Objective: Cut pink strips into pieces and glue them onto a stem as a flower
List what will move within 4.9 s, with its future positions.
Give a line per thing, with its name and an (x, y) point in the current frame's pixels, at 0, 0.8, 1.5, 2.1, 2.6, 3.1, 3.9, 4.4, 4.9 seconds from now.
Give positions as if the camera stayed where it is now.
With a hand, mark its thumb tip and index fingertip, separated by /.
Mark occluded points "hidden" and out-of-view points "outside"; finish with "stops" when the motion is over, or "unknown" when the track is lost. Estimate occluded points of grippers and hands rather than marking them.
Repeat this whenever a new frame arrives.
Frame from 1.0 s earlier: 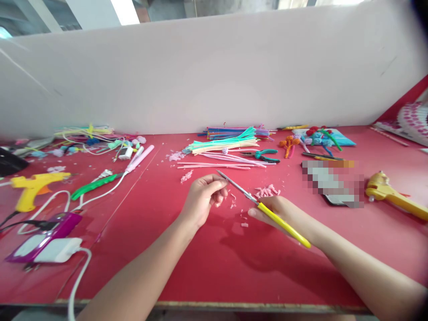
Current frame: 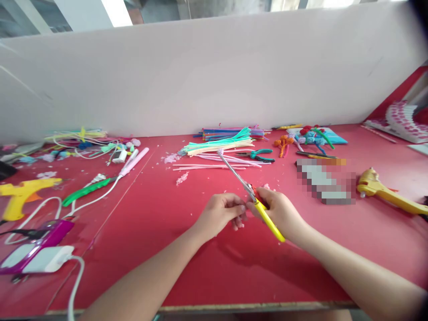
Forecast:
small pink strip piece: (245, 206) (231, 187) (217, 177) (216, 177) (215, 177) (216, 178) (222, 181) (245, 206) (240, 201)
left hand: (248, 207)/(248, 212) (232, 191)/(233, 192) (218, 182)/(219, 182) (216, 182)/(217, 182) (217, 182)/(218, 181) (217, 181)/(218, 179) (224, 185)/(225, 185) (248, 209)/(249, 214) (241, 202)/(243, 204)
right hand: (252, 207)/(254, 208) (251, 206)/(260, 207) (248, 206)/(259, 204) (249, 206)/(259, 202) (248, 207)/(260, 203) (249, 207)/(261, 205) (252, 199)/(260, 197) (250, 205)/(255, 209) (248, 206)/(256, 209)

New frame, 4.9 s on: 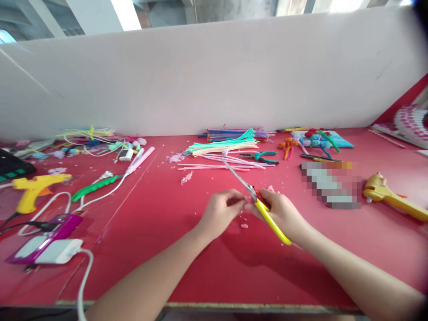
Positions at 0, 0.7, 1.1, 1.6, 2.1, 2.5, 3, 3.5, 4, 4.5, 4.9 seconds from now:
yellow-handled scissors: (257, 201) (254, 201) (255, 201) (256, 200) (258, 197) (266, 197) (258, 201) (255, 201) (255, 200) (255, 200) (258, 198)
small pink strip piece: (245, 202) (221, 177) (221, 176) (221, 176) (236, 186) (250, 206) (242, 193) (221, 178) stops
left hand: (246, 202)/(247, 205) (223, 181)/(226, 182) (222, 181)/(225, 181) (223, 181)/(226, 180) (237, 190)/(240, 193) (253, 208)/(253, 215) (243, 196)/(243, 200) (223, 182)/(223, 182) stops
right hand: (252, 207)/(260, 210) (251, 207)/(263, 207) (251, 207)/(265, 209) (252, 206)/(266, 209) (253, 202)/(263, 206) (255, 205)/(259, 208) (253, 207)/(264, 209) (251, 207)/(262, 206) (252, 208)/(262, 205) (254, 207)/(265, 206) (256, 202)/(267, 204)

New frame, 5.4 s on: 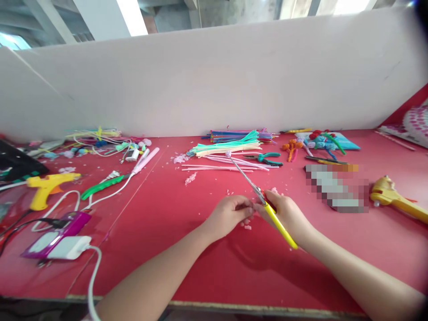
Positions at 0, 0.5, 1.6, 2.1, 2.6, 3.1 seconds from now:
small pink strip piece: (253, 207) (255, 209) (225, 178) (224, 177) (224, 177) (229, 181)
left hand: (256, 209)/(256, 214) (255, 215)/(258, 217) (228, 184)/(230, 184) (228, 184)/(229, 183) (228, 184)/(229, 182) (233, 186)/(233, 188)
right hand: (259, 207)/(265, 211) (260, 212)/(262, 214) (258, 208)/(265, 205) (257, 208)/(266, 208) (256, 209)/(268, 209) (260, 203)/(270, 203)

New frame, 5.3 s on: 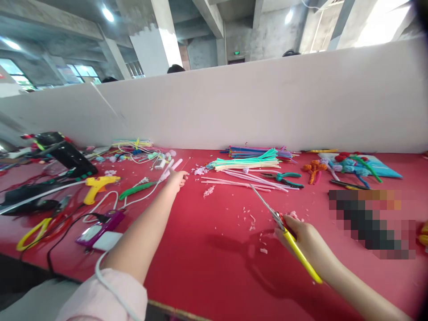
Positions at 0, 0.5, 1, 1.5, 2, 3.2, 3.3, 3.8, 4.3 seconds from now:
small pink strip piece: hidden hidden hidden hidden hidden (257, 204) (251, 200) (247, 194) (246, 192)
left hand: (189, 172)/(178, 166) (274, 229)/(282, 229) (277, 234)/(276, 236) (273, 234)/(276, 237) (272, 235)/(276, 237) (258, 206)/(258, 210) (253, 200)/(253, 202) (248, 198)/(249, 198) (248, 198)/(251, 199)

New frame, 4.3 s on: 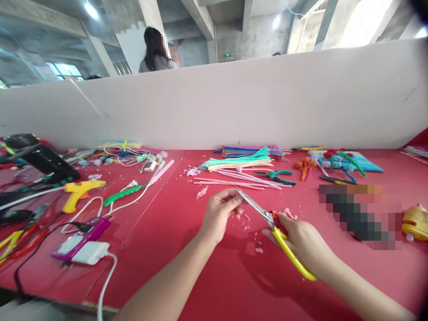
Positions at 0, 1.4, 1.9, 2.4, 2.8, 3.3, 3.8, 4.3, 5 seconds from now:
yellow-handled scissors: (275, 226) (274, 224) (287, 224) (282, 229) (285, 226) (282, 224) (276, 221) (273, 224) (269, 226)
small pink strip piece: (239, 192) (239, 192) (268, 226) (268, 231) (268, 228) (267, 225) (245, 201) (238, 193) (233, 192)
left hand: (242, 198)/(244, 198) (241, 197)/(242, 196) (270, 232)/(268, 237) (271, 237)/(271, 240) (257, 220)/(255, 229) (265, 232)/(267, 236) (246, 202)/(246, 202) (239, 198)/(239, 198) (236, 197)/(234, 200)
right hand: (272, 231)/(283, 235) (271, 228)/(282, 235) (273, 224)/(273, 229) (272, 230)/(275, 235) (273, 226)/(277, 231) (274, 227)/(275, 231) (271, 227)/(281, 229) (269, 230)/(280, 232) (267, 230)/(277, 232)

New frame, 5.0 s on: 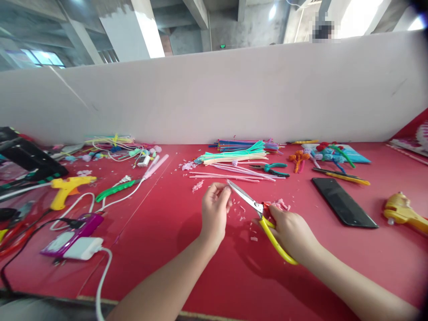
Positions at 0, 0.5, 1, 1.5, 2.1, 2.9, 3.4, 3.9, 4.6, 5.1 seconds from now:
yellow-handled scissors: (263, 216) (263, 215) (266, 212) (281, 210) (268, 215) (289, 189) (290, 190) (287, 193) (272, 215) (277, 211)
small pink strip piece: (228, 184) (228, 184) (229, 184) (259, 213) (242, 196) hidden hidden hidden hidden hidden
small pink strip piece: (254, 239) (254, 239) (254, 239) (254, 239) (254, 239) (254, 239) hidden hidden (260, 219) (262, 219)
left hand: (230, 189)/(229, 192) (230, 188)/(229, 193) (231, 188)/(229, 192) (256, 214)/(257, 217) (243, 199)/(242, 205) (249, 198)/(249, 200) (262, 242)/(250, 194) (259, 241)/(257, 243) (258, 221)/(260, 224) (258, 221)/(262, 225)
right hand: (261, 220)/(271, 222) (262, 221)/(273, 222) (264, 217)/(274, 220) (267, 213)/(266, 214) (266, 219)/(272, 224) (282, 197)/(286, 202) (282, 196)/(287, 200) (282, 196)/(285, 201) (264, 223)/(271, 227) (266, 222)/(280, 235)

